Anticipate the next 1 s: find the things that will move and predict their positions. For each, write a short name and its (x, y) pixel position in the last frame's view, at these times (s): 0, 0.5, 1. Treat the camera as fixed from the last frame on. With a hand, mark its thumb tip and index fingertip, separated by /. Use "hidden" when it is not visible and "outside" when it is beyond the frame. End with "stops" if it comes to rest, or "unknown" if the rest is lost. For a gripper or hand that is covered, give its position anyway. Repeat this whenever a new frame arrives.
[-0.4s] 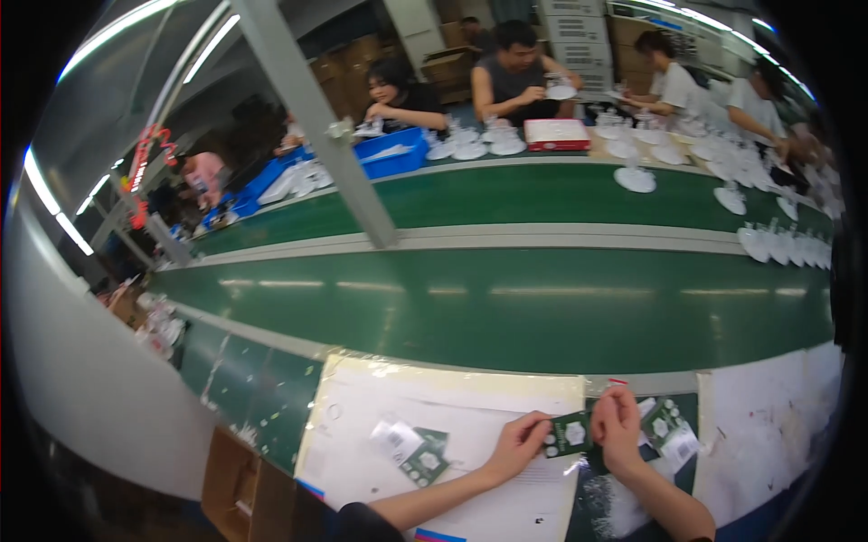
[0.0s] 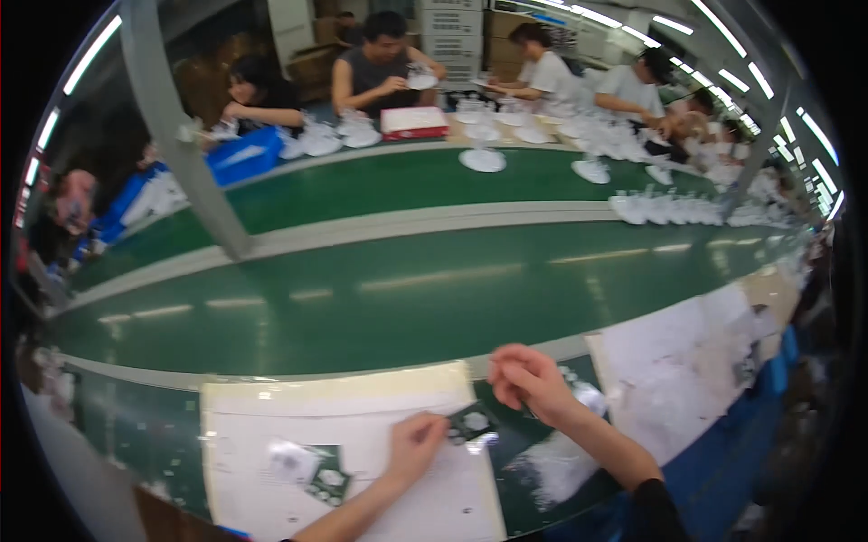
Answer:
green printed hang tag: (469, 425) (454, 412) (504, 414)
left hand: (442, 421)/(445, 429) (430, 417)/(432, 415) (480, 415)/(479, 414)
right hand: (506, 366)/(494, 360) (575, 342)/(575, 315) (564, 403)/(574, 364)

